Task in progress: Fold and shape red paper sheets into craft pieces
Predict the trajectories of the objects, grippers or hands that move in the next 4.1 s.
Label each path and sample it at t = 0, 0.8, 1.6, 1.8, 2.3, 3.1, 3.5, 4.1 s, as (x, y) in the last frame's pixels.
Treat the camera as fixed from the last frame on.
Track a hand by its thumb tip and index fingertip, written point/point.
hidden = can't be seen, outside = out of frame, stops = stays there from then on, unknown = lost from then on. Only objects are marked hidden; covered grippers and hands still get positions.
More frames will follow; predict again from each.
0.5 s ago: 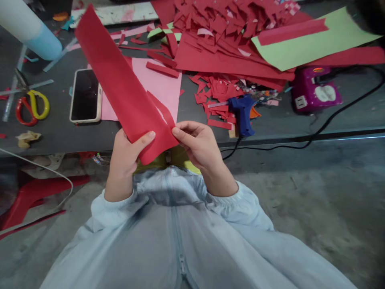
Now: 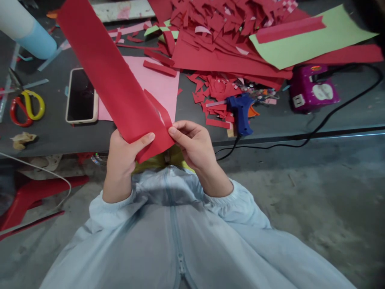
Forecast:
long red paper sheet: (112, 80) (110, 82) (107, 81) (105, 81) (102, 82) (101, 80) (95, 70) (161, 106)
narrow red paper strip: (161, 110) (162, 110) (161, 109) (162, 111) (162, 112) (164, 112) (166, 107) (229, 103)
left hand: (156, 135)/(142, 123) (154, 136)/(140, 124) (152, 134)/(138, 125) (152, 134)/(137, 124) (152, 132)/(136, 123) (149, 130)/(133, 124) (144, 125)/(128, 116) (140, 123)/(138, 104)
right hand: (168, 130)/(172, 131) (168, 132)/(172, 133) (168, 134)/(172, 136) (169, 133)/(173, 135) (168, 136)/(171, 138) (168, 136)/(171, 140) (174, 128)/(175, 133) (230, 106)/(229, 111)

